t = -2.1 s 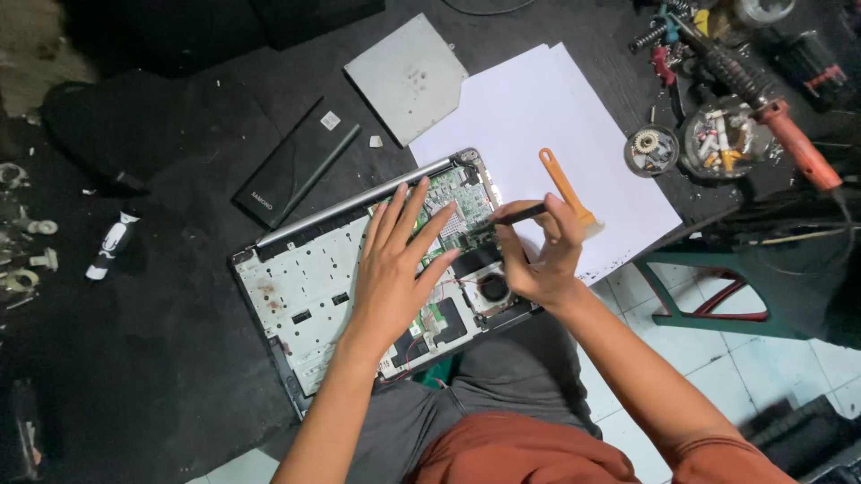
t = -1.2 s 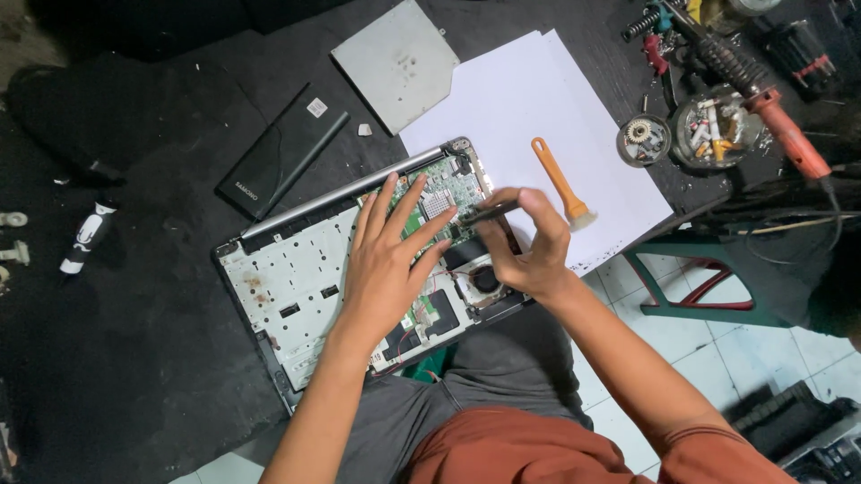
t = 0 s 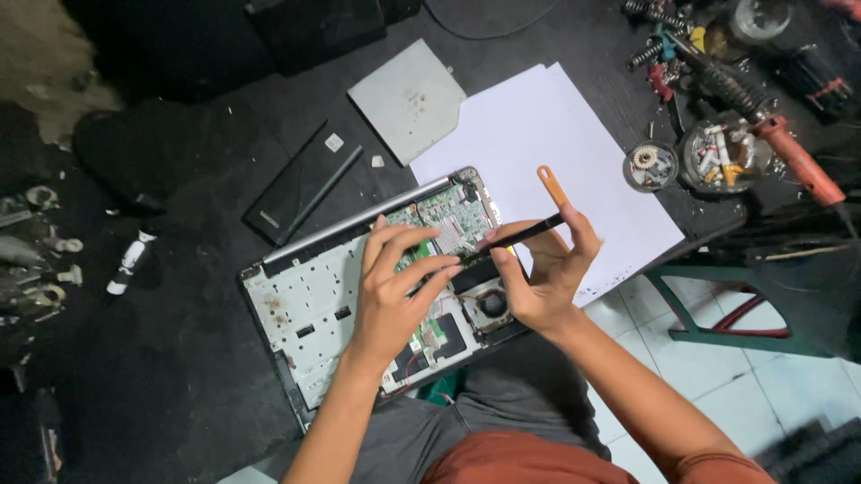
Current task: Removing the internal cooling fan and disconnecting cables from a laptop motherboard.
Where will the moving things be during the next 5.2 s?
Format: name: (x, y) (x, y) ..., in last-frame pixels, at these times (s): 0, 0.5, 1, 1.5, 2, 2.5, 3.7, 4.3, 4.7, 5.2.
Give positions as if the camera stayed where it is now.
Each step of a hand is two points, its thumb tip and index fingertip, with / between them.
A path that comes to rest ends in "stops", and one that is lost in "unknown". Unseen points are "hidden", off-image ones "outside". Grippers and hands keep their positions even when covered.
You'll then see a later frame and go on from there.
black precision screwdriver: (518, 237) (567, 214) (562, 217) (564, 217) (523, 215) (513, 224) stops
orange-handled brush: (557, 194) (557, 194) (557, 194) (557, 194) (557, 194) (567, 207) (457, 330) (466, 309) (510, 282) (455, 356)
small square metal heatsink: (448, 238) (448, 238) (448, 238) (448, 233) (445, 270) (424, 305) (428, 295) (420, 299) (411, 305) (400, 337)
left hand: (459, 269)/(458, 261) (424, 224)/(426, 217) (414, 108)/(408, 110) (450, 244)/(456, 215) (465, 286)/(459, 267) (396, 305)/(416, 301) (437, 312)/(420, 272) (431, 319)/(411, 281) (438, 319)/(402, 290) (339, 322)/(420, 277)
right hand: (499, 244)/(576, 198) (555, 221)/(620, 175) (544, 225)/(608, 176) (559, 224)/(621, 180) (532, 219)/(542, 195) (550, 225)/(570, 213) (444, 335)/(450, 335) (473, 302)/(468, 310) (511, 279)/(505, 290) (453, 360)/(454, 354)

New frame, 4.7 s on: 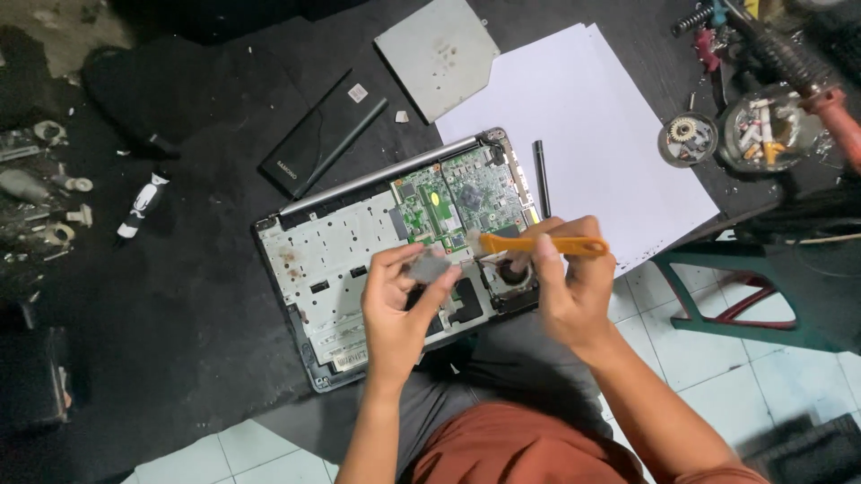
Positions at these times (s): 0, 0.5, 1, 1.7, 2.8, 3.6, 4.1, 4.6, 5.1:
orange-handled brush: (538, 245) (479, 315) (469, 321) (484, 330) (535, 287) (480, 318) (475, 322) (468, 345) (464, 343)
small square metal heatsink: (428, 268) (415, 299) (422, 299) (429, 298) (409, 303) (415, 316) (415, 318) (420, 309) (416, 311)
left hand: (459, 279)/(423, 248) (361, 273)/(446, 233) (359, 274)/(448, 235) (376, 273)/(458, 242) (374, 275)/(405, 292) (368, 277)/(440, 248) (371, 286)/(436, 249) (376, 280)/(436, 253) (372, 277)/(431, 250)
right hand: (543, 239)/(534, 251) (478, 317)/(482, 310) (460, 322)/(471, 329) (479, 328)/(485, 338) (542, 280)/(539, 288) (482, 316)/(493, 326) (472, 316)/(485, 323) (462, 343)/(479, 347) (458, 342)/(465, 336)

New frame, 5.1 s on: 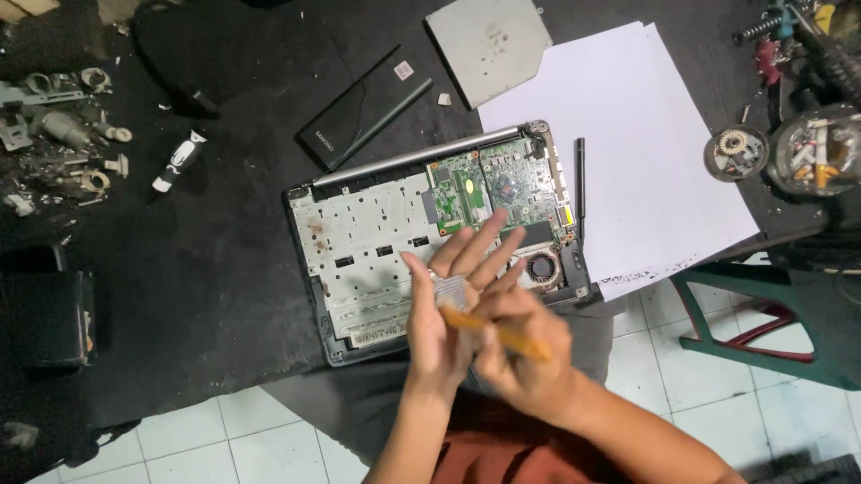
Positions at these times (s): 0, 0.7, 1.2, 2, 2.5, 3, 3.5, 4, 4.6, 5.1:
orange-handled brush: (492, 332) (488, 343) (493, 329) (503, 333) (507, 298) (532, 307) (506, 280) (608, 306) (685, 251) (683, 249)
small square metal heatsink: (451, 293) (446, 297) (447, 294) (447, 293) (447, 292) (453, 299) (465, 303) (407, 299) (563, 78) (569, 87)
left hand: (408, 255)/(474, 233) (402, 259)/(465, 231) (406, 254)/(472, 228) (407, 255)/(469, 220) (405, 253)/(468, 217) (404, 256)/(483, 226) (407, 260)/(504, 235) (383, 257)/(409, 289) (591, 48)/(589, 45) (587, 67)/(590, 46)
right hand: (487, 330)/(494, 325) (481, 342)/(490, 345) (489, 324)/(497, 328) (500, 335)/(521, 341) (509, 302)/(518, 295) (525, 300)/(539, 305) (494, 279)/(509, 289) (618, 298)/(621, 317) (699, 257)/(700, 275) (705, 249)/(712, 264)

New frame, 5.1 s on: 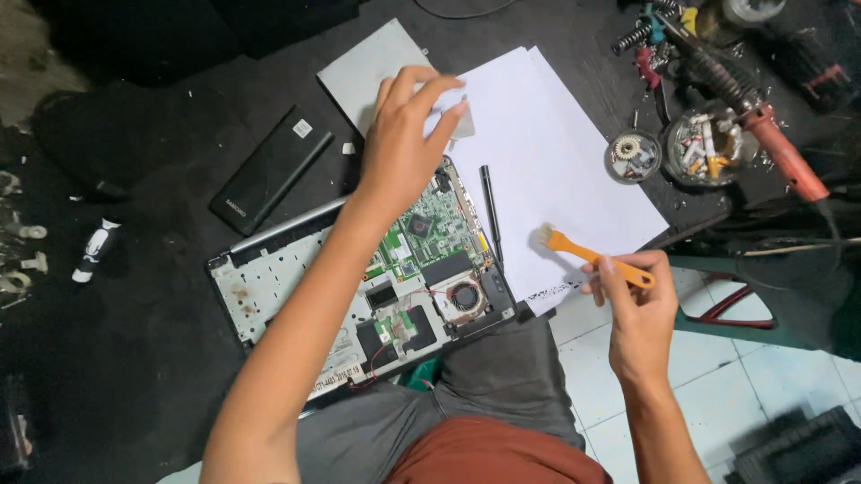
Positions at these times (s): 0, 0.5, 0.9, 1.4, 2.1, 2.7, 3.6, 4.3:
black precision screwdriver: (491, 210) (491, 210) (491, 210) (491, 210) (491, 210) (491, 210) (491, 210) (528, 230)
orange-handled brush: (593, 258) (569, 199) (557, 190) stops
left hand: (460, 107)/(463, 86) (423, 307)/(427, 289) (479, 295)/(468, 257) (484, 296)/(473, 257) (485, 299)/(476, 256) (482, 296)/(475, 256) (448, 294)/(451, 274) (424, 295)/(414, 294)
right hand: (607, 259)/(617, 270) (569, 208)/(600, 176) (488, 258)/(485, 248) (488, 259)/(484, 252) (487, 258)/(483, 252) (487, 258)/(481, 250) (494, 226)/(510, 222) (535, 247)/(535, 243)

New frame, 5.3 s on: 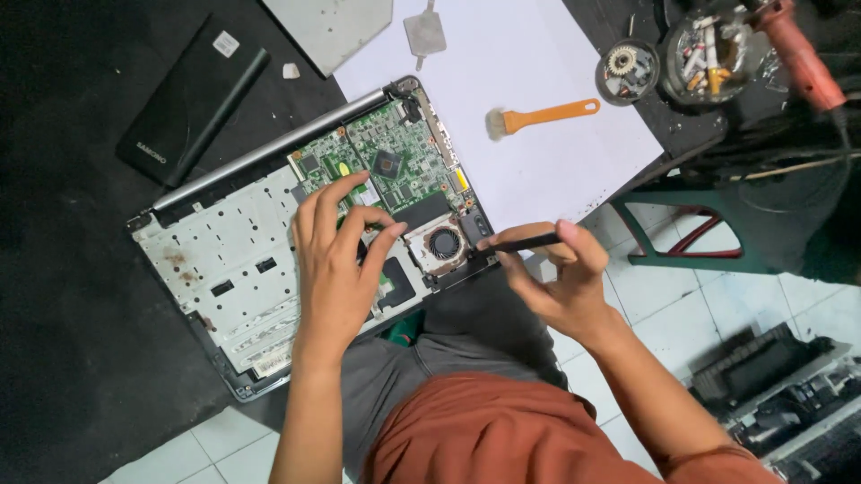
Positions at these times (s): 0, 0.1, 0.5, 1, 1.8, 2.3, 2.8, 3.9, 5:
black precision screwdriver: (519, 245) (514, 247) (495, 266) (494, 272) (509, 260) (508, 265) (522, 261) (580, 249) (464, 270)
left hand: (402, 227)/(388, 231) (401, 226)/(390, 225) (401, 227)/(391, 224) (423, 246)/(412, 222) (415, 243)/(413, 218) (415, 243)/(413, 219) (395, 238)/(399, 210) (296, 31)/(302, 17) (430, 300)/(418, 231)
right hand: (498, 260)/(565, 206) (495, 260)/(553, 215) (490, 274)/(519, 273) (473, 272)/(507, 271) (498, 262)/(544, 265) (499, 269)/(545, 273) (511, 263)/(566, 266) (558, 263)/(647, 225) (441, 283)/(489, 263)

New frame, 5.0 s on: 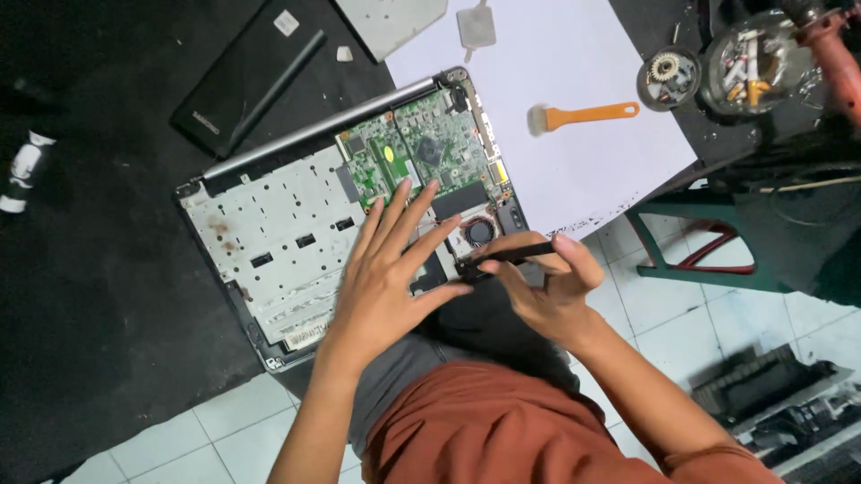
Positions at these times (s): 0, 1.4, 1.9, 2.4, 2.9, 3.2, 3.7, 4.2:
black precision screwdriver: (514, 253) (487, 267) (483, 278) (483, 282) (492, 277) (493, 280) (531, 267) (551, 242)
left hand: (469, 284)/(466, 215) (462, 282)/(458, 212) (467, 285)/(458, 213) (461, 285)/(458, 214) (464, 283)/(458, 214) (463, 285)/(459, 213) (463, 280)/(462, 249) (449, 264)/(448, 263)
right hand: (485, 266)/(548, 244) (480, 272)/(517, 272) (463, 286)/(510, 290) (469, 283)/(512, 293) (495, 277)/(531, 282) (480, 288)/(531, 288) (516, 266)/(587, 272) (530, 249)/(614, 229)

